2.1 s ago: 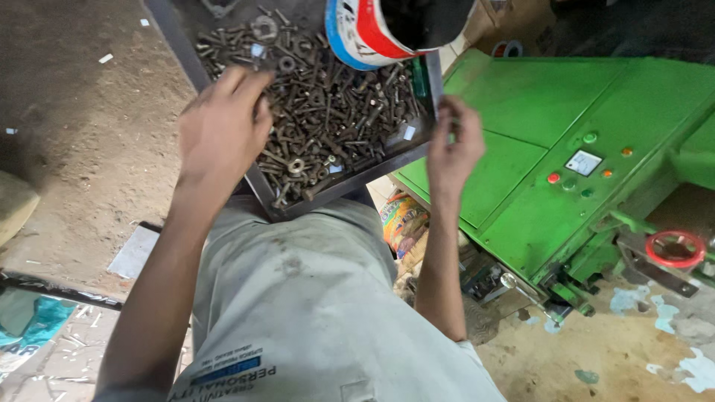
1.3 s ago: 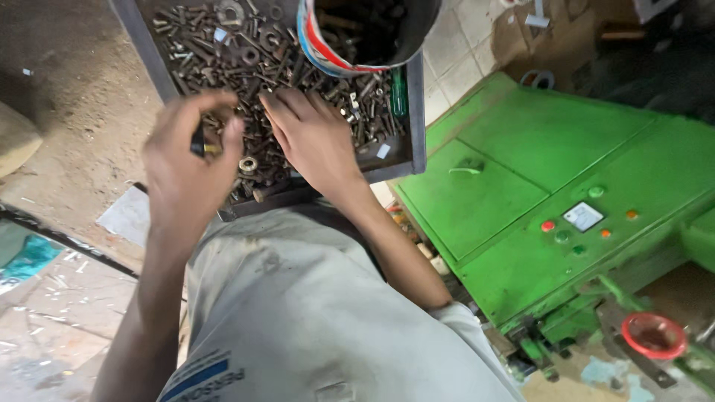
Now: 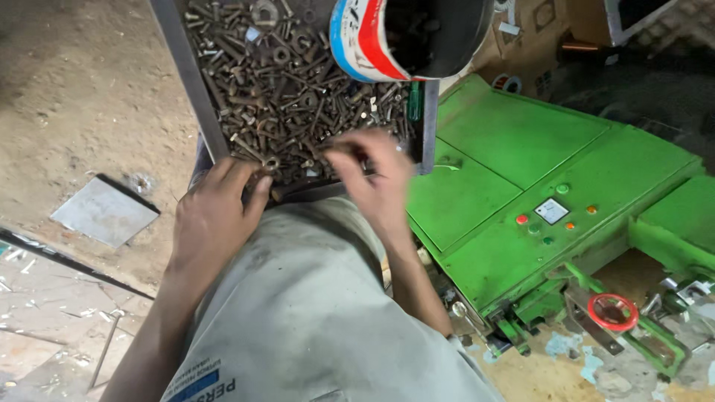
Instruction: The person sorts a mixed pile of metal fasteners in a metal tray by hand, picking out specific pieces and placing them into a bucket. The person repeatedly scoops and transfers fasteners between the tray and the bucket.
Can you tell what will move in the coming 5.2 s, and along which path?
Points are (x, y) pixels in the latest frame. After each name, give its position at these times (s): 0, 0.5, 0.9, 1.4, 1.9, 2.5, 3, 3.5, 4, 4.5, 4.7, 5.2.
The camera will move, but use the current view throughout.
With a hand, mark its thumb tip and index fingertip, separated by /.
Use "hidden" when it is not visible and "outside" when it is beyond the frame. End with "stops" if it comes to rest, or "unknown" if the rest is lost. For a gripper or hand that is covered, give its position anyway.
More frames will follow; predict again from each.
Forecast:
red, white and blue tin bucket: (404, 36) (404, 36) (424, 53) (349, 43) (309, 33) (304, 35) (303, 44) (297, 54) (300, 59) (300, 57) (298, 58) (291, 61)
black terminal block with brass studs: (250, 192) (269, 173) hidden hidden hidden (250, 77) (253, 78) (250, 77) (263, 80) (259, 83) (257, 85) (253, 89)
handful of rusty bolts: hidden hidden hidden hidden hidden hidden (388, 131) (385, 132) (438, 132) hidden hidden hidden
left hand: (267, 181)/(257, 173) (291, 155)/(288, 123) (381, 77)/(393, 59) (259, 68)/(277, 54) (239, 68)/(258, 53) (237, 70)/(258, 48) (239, 72)/(269, 42) (241, 76)/(254, 56) (264, 66)/(266, 62) (264, 62)/(274, 53) (271, 62)/(267, 56) (254, 70)/(264, 57)
right hand: (329, 155)/(340, 141) (450, 105)/(456, 90) (366, 157)/(386, 119) (353, 159)/(385, 109) (333, 144)/(364, 95) (320, 142)/(346, 88) (397, 132)/(394, 112) (378, 149)/(379, 118) (430, 126)/(441, 107) (326, 57)/(328, 48) (422, 48)/(428, 44) (354, 149)/(366, 119)

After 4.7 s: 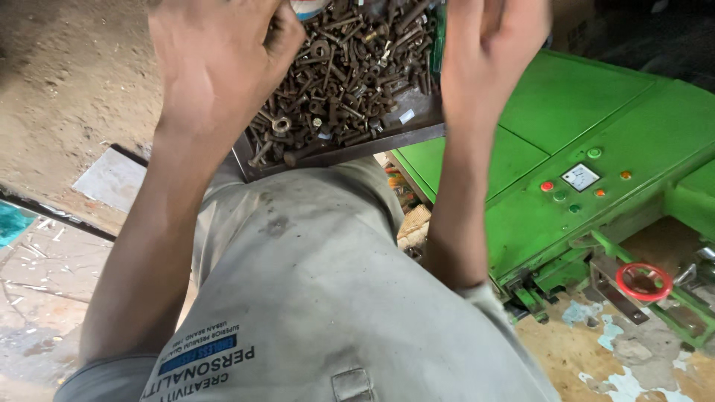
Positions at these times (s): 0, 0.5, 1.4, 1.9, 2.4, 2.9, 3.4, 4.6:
red, white and blue tin bucket: (308, 7) (302, 10) (299, 11) (300, 16) (301, 13) (293, 13) (295, 1) (308, 7)
handful of rusty bolts: hidden (382, 104) (374, 111) (400, 106) (391, 107) (374, 21) hidden hidden
left hand: (279, 13)/(273, 5) (260, 22)/(271, 5) (256, 24)/(264, 5) (257, 23)/(264, 12) (256, 20)/(266, 8) (253, 21)/(263, 1) (252, 30)/outside (257, 29)/(275, 2)
right hand: outside (372, 114)/(384, 79) (356, 132)/(364, 98) (424, 110)/(412, 89) (372, 108)/(382, 89) (385, 63)/(401, 38) unknown

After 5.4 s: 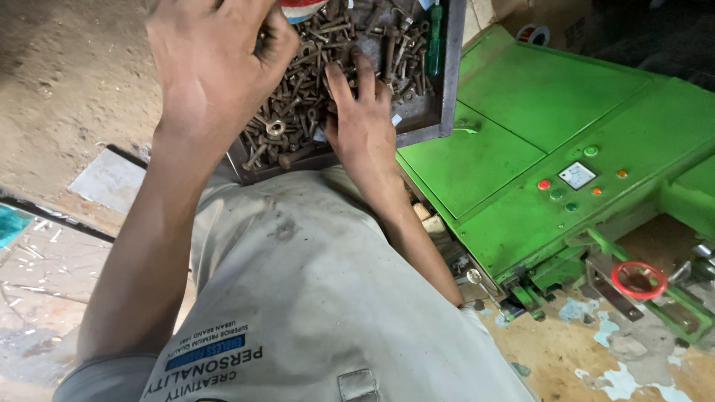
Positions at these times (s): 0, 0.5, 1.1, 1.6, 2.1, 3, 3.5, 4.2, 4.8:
red, white and blue tin bucket: (299, 9) (303, 1) outside outside outside outside stops
black terminal block with brass studs: (260, 42) (253, 47) hidden hidden hidden (269, 138) (301, 155) (250, 150) (253, 148)
handful of rusty bolts: (349, 84) (351, 83) (379, 99) (407, 61) hidden hidden hidden hidden hidden
small metal nut: hidden hidden hidden hidden hidden (323, 154) (311, 164) (330, 140) hidden
left hand: (254, 25)/(269, 5) (248, 24)/outside (235, 26)/outside (235, 33)/(234, 2) (226, 30)/outside (266, 150)/(288, 115) (284, 144)/(318, 117) (215, 115)/(255, 105) (277, 127)/(274, 121)
right hand: (335, 120)/(331, 63) (343, 112)/(332, 71) (397, 98)/(396, 83) (473, 5)/(412, 46) outside (333, 171)/(337, 144) (317, 179)/(324, 156) (324, 148)/(338, 122) (332, 103)/(328, 79)

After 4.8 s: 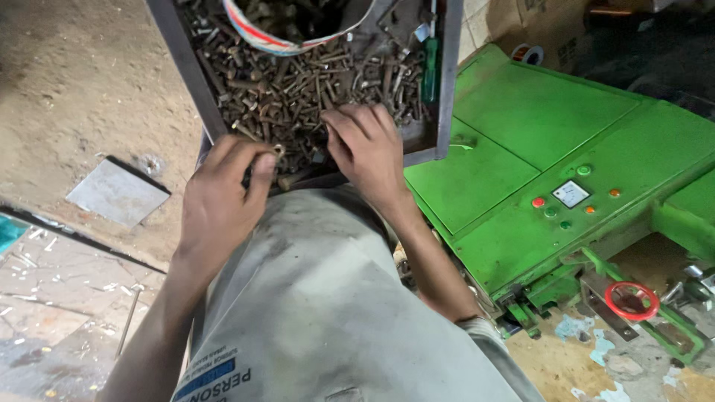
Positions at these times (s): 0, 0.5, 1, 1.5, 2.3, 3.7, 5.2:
red, white and blue tin bucket: (297, 22) (297, 22) (297, 22) (297, 22) outside (281, 23) (281, 23)
black terminal block with brass studs: (248, 176) (268, 175) (314, 185) (301, 192) (275, 189) hidden hidden
small rusty fastener: hidden (333, 133) (351, 162) (351, 187) hidden hidden hidden
left hand: (271, 156)/(268, 149) (290, 160)/(285, 151) (344, 175)/(337, 155) (344, 187)/(345, 173) (301, 181)/(302, 156) (334, 145)/(354, 113) (372, 104)/(385, 78)
right hand: (326, 128)/(320, 107) (338, 137)/(342, 125) (355, 175)/(369, 163) (346, 202)/(364, 176) (292, 87)/(307, 51) (399, 138)/(402, 106) (425, 68)/(454, 30)

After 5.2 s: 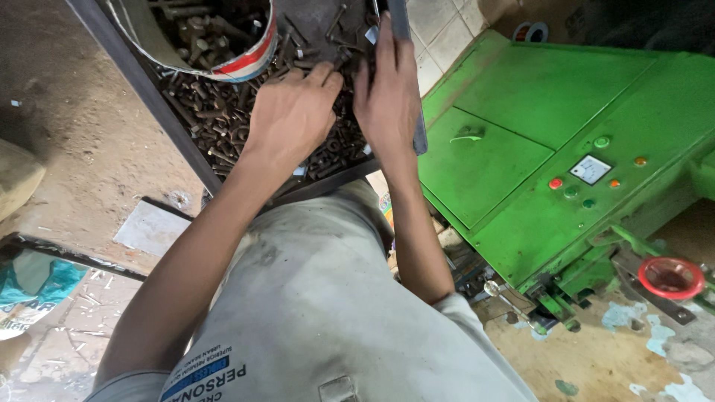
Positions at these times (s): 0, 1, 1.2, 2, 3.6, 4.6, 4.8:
black terminal block with brass studs: hidden hidden hidden (204, 214) (206, 217) (287, 84) (304, 55)
left hand: (324, 108)/(332, 81) (339, 23)/(341, 21) (320, 66)/(322, 51) (211, 208)/(194, 182) (136, 204)/(185, 171) (254, 240)/(248, 205) (254, 235)/(253, 213)
right hand: (365, 64)/(383, 23) (404, 93)/(409, 68) (387, 97)/(390, 70) (326, 101)/(339, 60) (245, 238)/(225, 179) unknown

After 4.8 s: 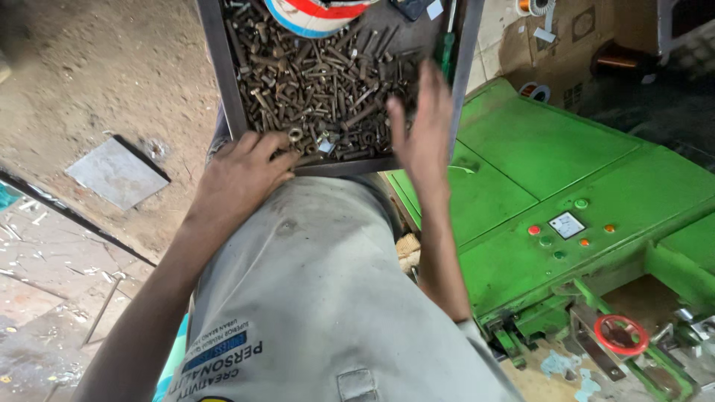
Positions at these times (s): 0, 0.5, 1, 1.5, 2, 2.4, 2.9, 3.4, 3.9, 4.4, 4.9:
black terminal block with brass studs: (411, 8) (411, 8) (468, 18) (249, 49) (27, 80) (76, 11) outside hidden hidden hidden hidden
left hand: (289, 178)/(294, 155) (270, 152)/(279, 131) (86, 218)/(83, 203) unknown
right hand: (396, 98)/(426, 62) (388, 23)/outside (439, 39)/outside (282, 166)/(312, 90) outside (22, 54)/outside (252, 243)/(249, 235) (357, 267)/(350, 264) (431, 270)/(438, 260) (424, 197)/(463, 175) (587, 177)/(619, 162)

